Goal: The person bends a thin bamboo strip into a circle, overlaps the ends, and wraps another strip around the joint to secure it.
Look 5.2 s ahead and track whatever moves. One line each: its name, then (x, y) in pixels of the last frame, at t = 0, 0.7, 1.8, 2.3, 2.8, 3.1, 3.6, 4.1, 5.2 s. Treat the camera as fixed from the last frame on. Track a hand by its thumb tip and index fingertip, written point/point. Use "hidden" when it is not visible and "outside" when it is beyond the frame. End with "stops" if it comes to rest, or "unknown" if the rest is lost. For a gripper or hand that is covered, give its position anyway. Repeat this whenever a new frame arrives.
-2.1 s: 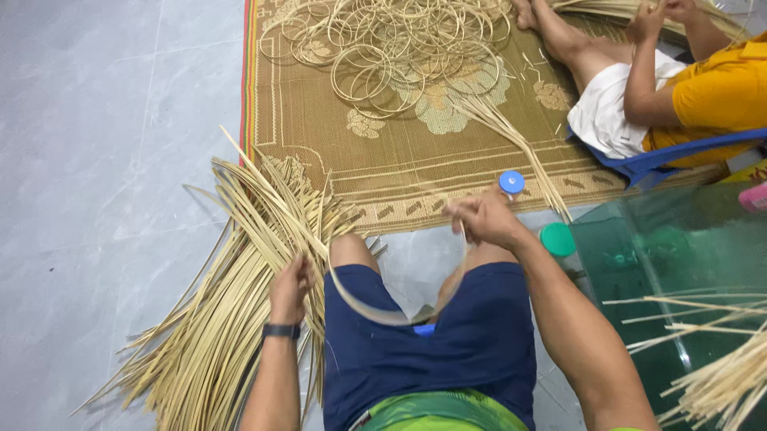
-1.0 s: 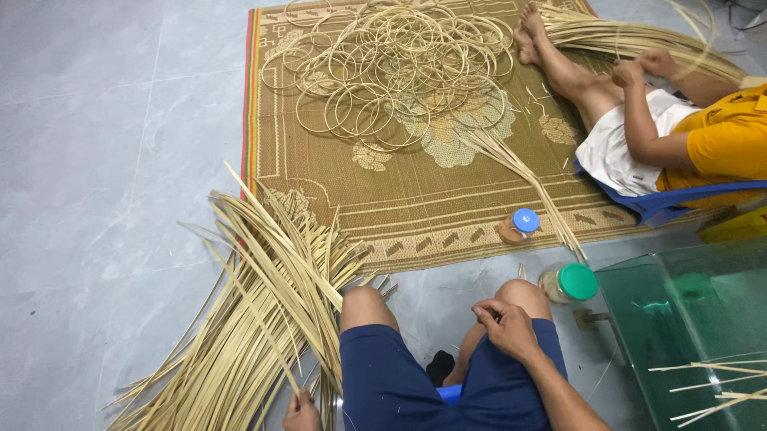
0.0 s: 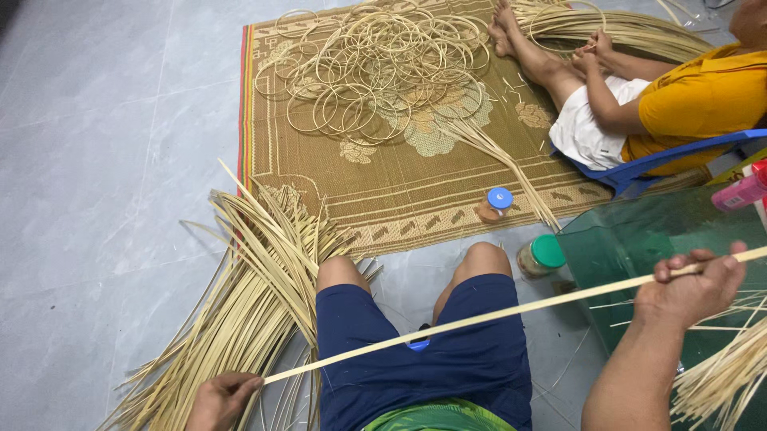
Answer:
flat bamboo strip: (491, 316) (412, 352) (402, 325) (387, 342) (427, 194) (438, 199) (463, 216) (470, 246) (455, 226)
thin bamboo binding strip: hidden hidden hidden hidden hidden hidden hidden (671, 287) (566, 288)
left hand: (259, 382)/(259, 380) (251, 293)/(261, 305) (406, 295)/(404, 307) (404, 321)/(406, 330) (396, 243)/(407, 237) (403, 247)/(417, 240) (426, 250)/(436, 247) (438, 260)/(447, 261) (433, 265)/(437, 258)
right hand: (718, 261)/(739, 247) (522, 249)/(525, 231) (423, 306)/(400, 304) (416, 325)/(411, 313) (478, 252)/(483, 244) (487, 262)/(489, 257) (623, 271)/(623, 272) (615, 315)/(607, 302) (444, 267)/(445, 261)

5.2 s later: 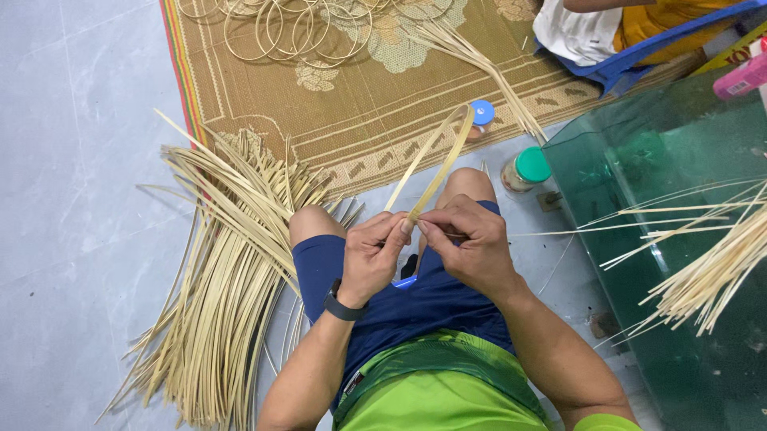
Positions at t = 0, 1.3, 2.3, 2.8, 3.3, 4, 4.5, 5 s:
flat bamboo strip: (431, 174) (376, 208) (425, 246) (364, 230) (388, 244) (363, 222) (441, 275) (358, 248)
thin bamboo binding strip: (563, 232) (396, 223) (382, 240) (374, 251) (392, 252) (356, 280) (402, 283) (351, 304)
left hand: (411, 224)/(416, 214) (383, 243)/(388, 239) (390, 275)/(400, 276) (378, 269)/(383, 271) (366, 272)/(379, 272) (370, 270)/(379, 265) (415, 302)/(423, 305) (357, 272)/(361, 247)
right hand: (424, 225)/(424, 218) (424, 220)/(423, 211) (385, 207)/(370, 219) (376, 260)/(379, 241) (386, 255)/(389, 256) (370, 286)/(362, 280) (374, 266)/(372, 269) (369, 301)/(368, 291)

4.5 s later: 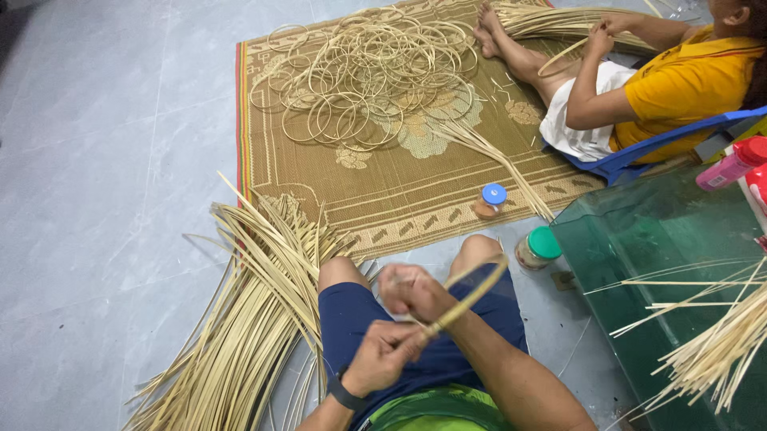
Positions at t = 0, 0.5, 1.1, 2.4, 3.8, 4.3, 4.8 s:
flat bamboo strip: (449, 316) (376, 287) (376, 263) (335, 337) (369, 269) (419, 287) (443, 291)
thin bamboo binding strip: (413, 320) (365, 335) (360, 286) (424, 361) (395, 264) (388, 288) (388, 258)
left hand: (425, 339)/(432, 345) (372, 309)/(379, 285) (344, 309)/(336, 298) (356, 304)/(361, 307) (315, 262)/(315, 257) (378, 274)/(380, 266) (395, 274)/(394, 282)
right hand: (389, 300)/(387, 304) (383, 328)/(383, 318) (348, 297)/(338, 299) (372, 319)/(360, 317) (453, 249)/(442, 253) (393, 312)/(407, 326) (389, 243)/(394, 247)

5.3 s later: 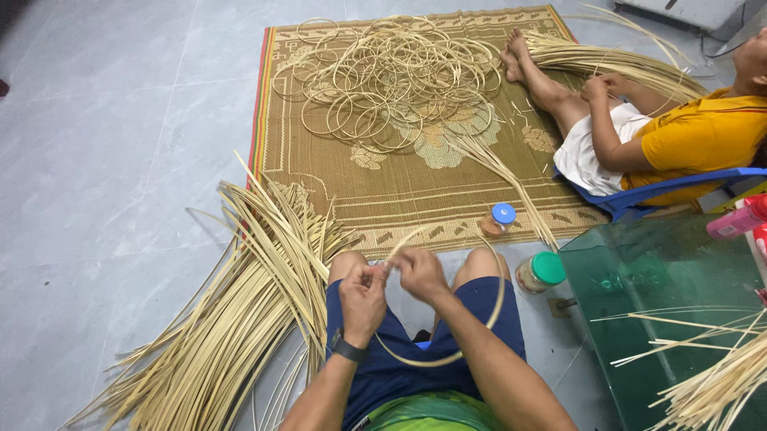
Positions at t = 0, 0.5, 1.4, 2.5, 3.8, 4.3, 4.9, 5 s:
flat bamboo strip: (437, 296) (397, 235) (381, 264) (418, 341) (426, 332) (415, 320) (419, 332) (419, 330)
thin bamboo binding strip: (391, 266) (395, 278) (539, 224) (414, 263) (527, 266) (518, 266) (515, 278) (513, 279)
left hand: (384, 266)/(384, 273) (382, 283)/(378, 275) (352, 288)/(353, 280) (362, 257)/(361, 303) (363, 281)/(367, 305) (350, 280)/(352, 306) (358, 284)/(358, 310) (355, 285)/(357, 310)
right hand: (399, 262)/(393, 263) (405, 276)/(406, 279) (416, 292)/(423, 268) (380, 296)/(398, 277) (423, 268)/(449, 274) (426, 260)/(440, 265) (433, 272)/(447, 279) (435, 268)/(448, 276)

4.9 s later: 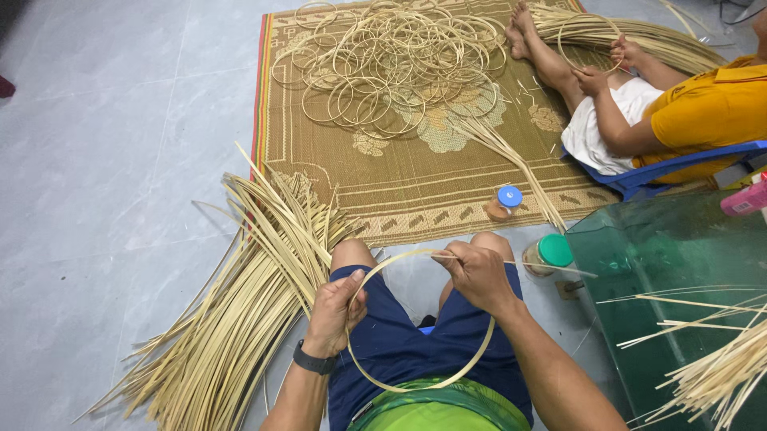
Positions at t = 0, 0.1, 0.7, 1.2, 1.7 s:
flat bamboo strip: (421, 320) (420, 318) (408, 276) (428, 321) (427, 324)
thin bamboo binding strip: (518, 263) (515, 264) (514, 236) (530, 242) (496, 275)
left hand: (359, 273)/(359, 299) (356, 275)/(359, 299) (311, 261)/(325, 283) (383, 266)/(380, 293) (374, 270)/(374, 295)
right hand: (434, 259)/(448, 266) (436, 255)/(449, 262) (491, 235)/(466, 246) (406, 271)/(435, 263) (442, 263)/(458, 276)

